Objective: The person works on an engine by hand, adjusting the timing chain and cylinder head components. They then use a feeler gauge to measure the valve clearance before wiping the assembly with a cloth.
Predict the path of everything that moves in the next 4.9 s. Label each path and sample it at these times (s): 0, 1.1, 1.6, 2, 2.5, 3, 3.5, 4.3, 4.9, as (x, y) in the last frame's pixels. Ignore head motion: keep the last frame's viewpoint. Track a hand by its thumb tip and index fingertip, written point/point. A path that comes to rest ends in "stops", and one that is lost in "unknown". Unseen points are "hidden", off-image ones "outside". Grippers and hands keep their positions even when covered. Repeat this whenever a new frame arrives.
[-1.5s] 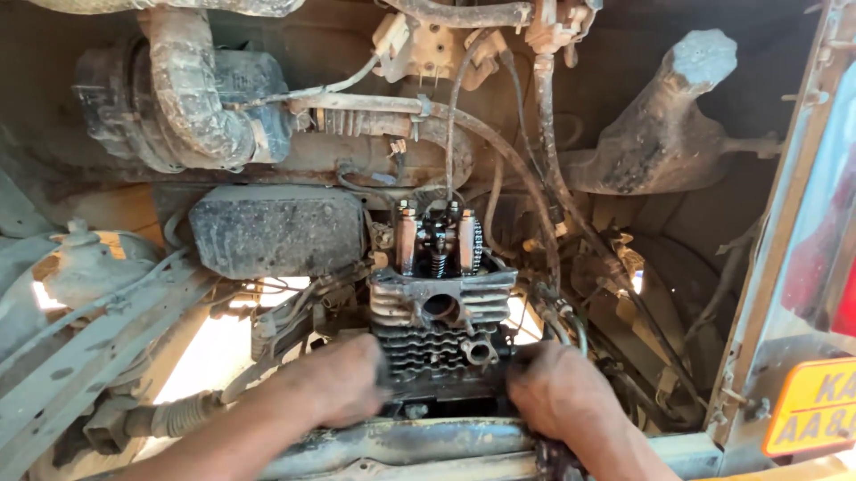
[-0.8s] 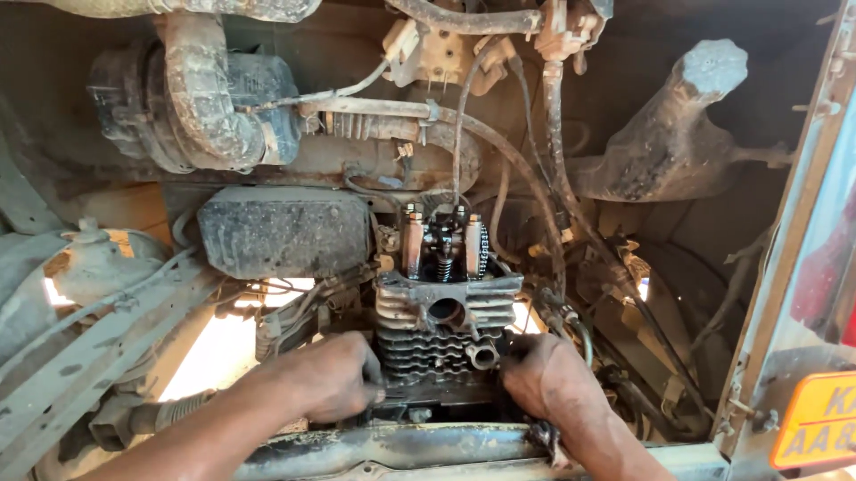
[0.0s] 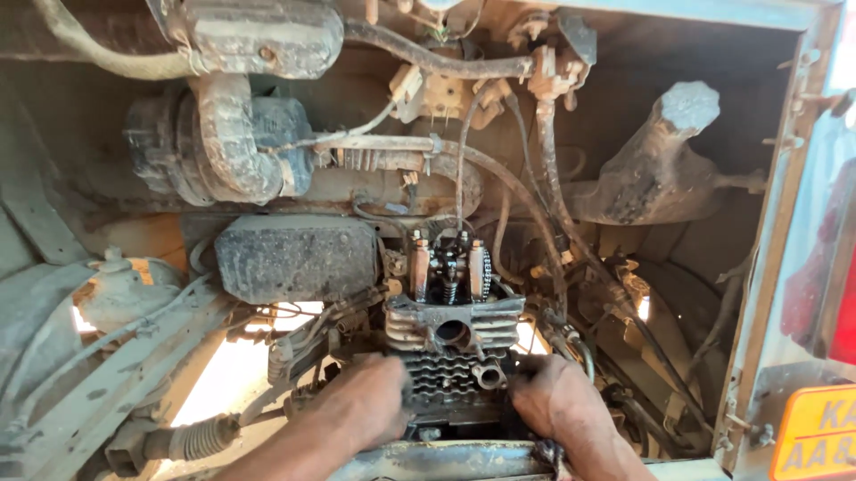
flat wooden-handled brush with a hole in its end: hidden hidden hidden hidden (375, 363) (374, 357) (453, 414) (454, 435) (455, 410)
dark blue cloth rag: (530, 417) (526, 419) (531, 420) (522, 422) (525, 414) (322, 374) (355, 415) (363, 419) (365, 390)
left hand: (384, 414)/(387, 420) (413, 416)/(401, 406) (374, 403)/(382, 413) (388, 410)/(398, 414) (363, 375)/(346, 384) (355, 378)/(366, 362) (360, 406)/(355, 355) (400, 419)/(369, 377) (398, 398)/(373, 353)
right hand: (527, 391)/(525, 392) (522, 389)/(525, 392) (531, 393)/(533, 395) (519, 390)/(512, 383) (516, 375)/(520, 370) (352, 414)/(385, 348) (488, 422)/(483, 417) (479, 431)/(488, 422) (497, 411)/(501, 407)

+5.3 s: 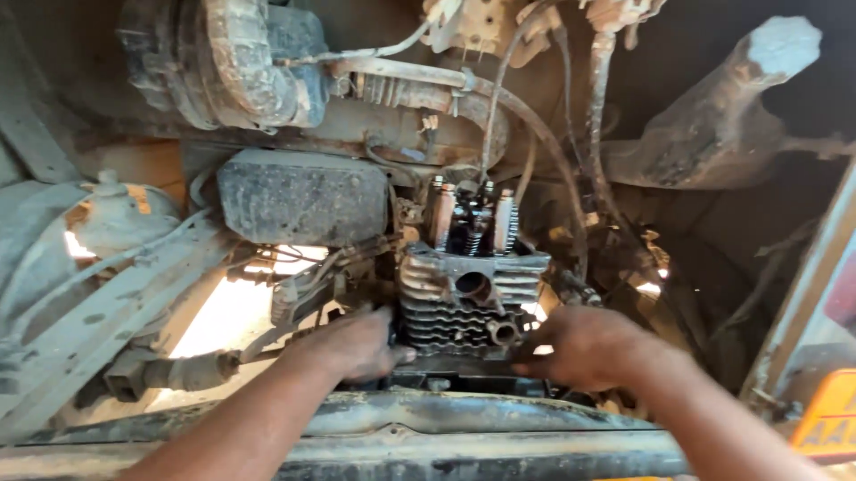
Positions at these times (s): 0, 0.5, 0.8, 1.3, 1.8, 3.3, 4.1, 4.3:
flat wooden-handled brush with a hole in its end: (471, 366) (484, 374) (488, 376) (467, 372) (492, 368) (495, 373) (518, 364) (519, 368)
dark blue cloth rag: (385, 347) (394, 349) (395, 350) (387, 346) (376, 354) (385, 358) (385, 363) (381, 366)
left hand: (405, 358)/(379, 316) (398, 366)/(386, 311) (383, 372)/(388, 311) (385, 338)/(373, 314) (371, 353)/(377, 317) (380, 352)/(379, 330) (378, 367)/(382, 328) (380, 359)/(385, 328)
right hand: (519, 369)/(514, 362) (525, 380)/(531, 373) (537, 380)/(557, 364) (509, 382)/(509, 376) (536, 368)/(544, 365) (576, 390)/(557, 375) (572, 366)/(567, 370) (548, 364)/(555, 374)

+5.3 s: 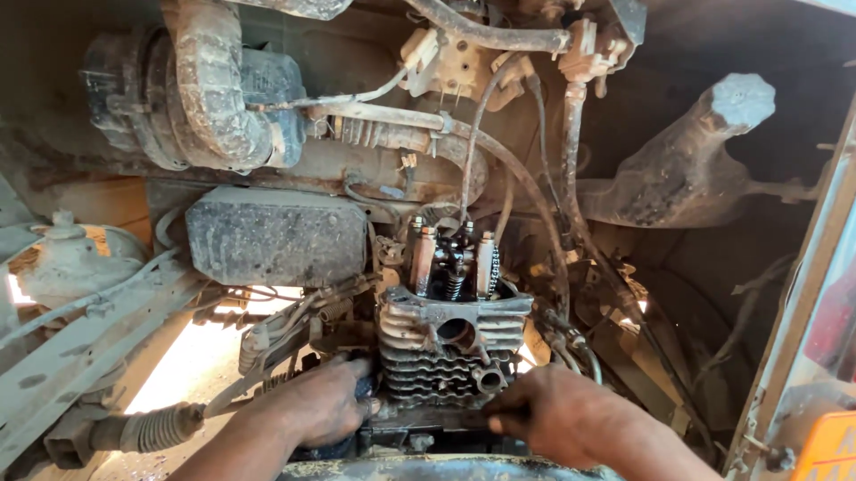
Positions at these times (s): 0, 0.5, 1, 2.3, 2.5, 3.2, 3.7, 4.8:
flat wooden-handled brush with a hole in its end: (461, 420) (464, 416) (461, 415) (456, 407) (461, 413) (459, 410) (458, 413) (436, 416)
left hand: (328, 418)/(357, 366) (339, 419)/(356, 367) (367, 412)/(357, 367) (351, 406)/(354, 363) (352, 412)/(354, 367) (364, 408)/(357, 366) (340, 415)/(359, 365) (350, 400)/(352, 367)
right hand: (497, 427)/(488, 416) (469, 433)/(476, 408) (466, 425)/(471, 410) (465, 415)/(483, 401) (462, 422)/(471, 410) (467, 419)/(470, 406) (468, 418)/(472, 406) (467, 430)/(467, 423)

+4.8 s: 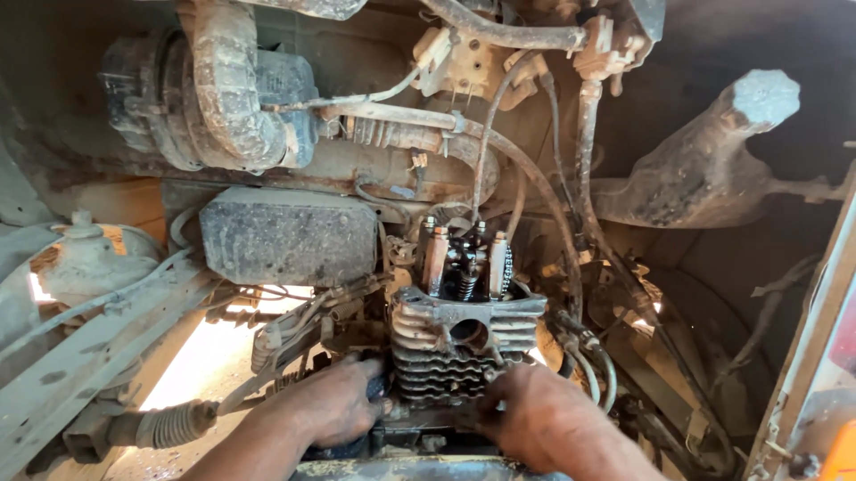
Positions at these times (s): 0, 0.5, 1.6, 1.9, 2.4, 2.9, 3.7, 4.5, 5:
flat wooden-handled brush with a hole in its end: (455, 417) (457, 414) (464, 422) (458, 421) (476, 427) (460, 420) (458, 419) (458, 417) (487, 420)
left hand: (366, 399)/(369, 365) (386, 392)/(378, 369) (366, 414)/(370, 371) (359, 413)/(369, 379) (381, 381)/(367, 378) (356, 408)/(374, 367) (374, 404)/(379, 367) (375, 386)/(386, 369) (369, 407)/(370, 377)
right hand: (487, 432)/(486, 425) (490, 424)/(497, 410) (493, 439)/(492, 426) (494, 438)/(484, 420) (504, 434)/(506, 422) (497, 434)/(490, 417) (491, 426)/(502, 421) (493, 425)/(506, 417) (527, 416)/(554, 391)

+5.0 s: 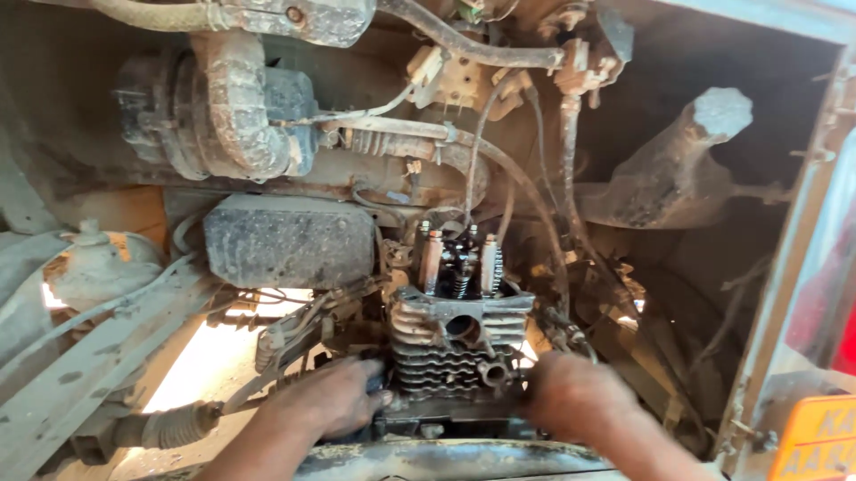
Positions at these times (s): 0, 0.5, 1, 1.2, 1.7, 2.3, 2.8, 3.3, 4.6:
flat wooden-handled brush with a hole in its end: (481, 410) (476, 409) (453, 411) (481, 408) (467, 405) (478, 408) (457, 406) (455, 409) (480, 408)
left hand: (371, 401)/(371, 373) (371, 403)/(375, 370) (358, 407)/(374, 369) (375, 403)/(371, 369) (368, 404)/(380, 364) (386, 393)/(383, 366) (387, 400)/(379, 369) (362, 396)/(369, 368) (390, 404)/(377, 370)
right hand: (517, 406)/(543, 383) (516, 414)/(505, 403) (487, 416)/(488, 405) (515, 417)/(512, 408) (507, 404)/(514, 393) (513, 418)/(517, 405) (484, 413)/(492, 401) (488, 417)/(491, 408) (484, 418)/(491, 409)

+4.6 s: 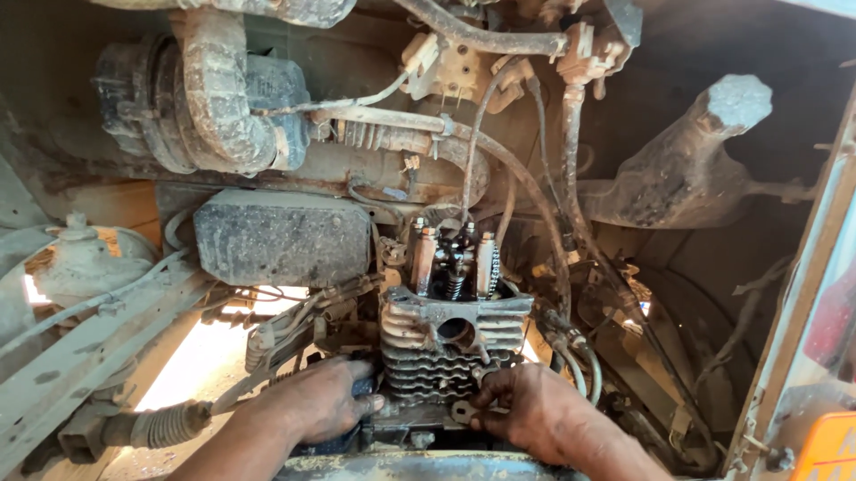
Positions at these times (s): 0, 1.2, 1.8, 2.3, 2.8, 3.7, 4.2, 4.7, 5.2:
flat wooden-handled brush with a hole in its end: (471, 414) (460, 419) (458, 435) (466, 413) (457, 424) (459, 415) (456, 417) (556, 313) (482, 413)
dark blue cloth rag: (349, 420) (349, 419) (348, 419) (350, 420) (346, 421) (347, 418) (348, 419) (349, 391) (356, 384)
left hand: (377, 409)/(365, 373) (376, 408)/(363, 373) (366, 400)/(370, 373) (372, 409)/(366, 371) (375, 408)/(360, 370) (372, 399)/(364, 368) (347, 404)/(362, 373) (385, 385)/(337, 379) (373, 404)/(345, 382)
right hand: (475, 425)/(483, 415) (464, 427)/(472, 418) (466, 438)/(465, 426) (476, 423)/(481, 421) (468, 435)/(467, 417) (467, 429)/(471, 411) (470, 427)/(468, 413) (562, 346)/(576, 314) (532, 411)/(549, 397)

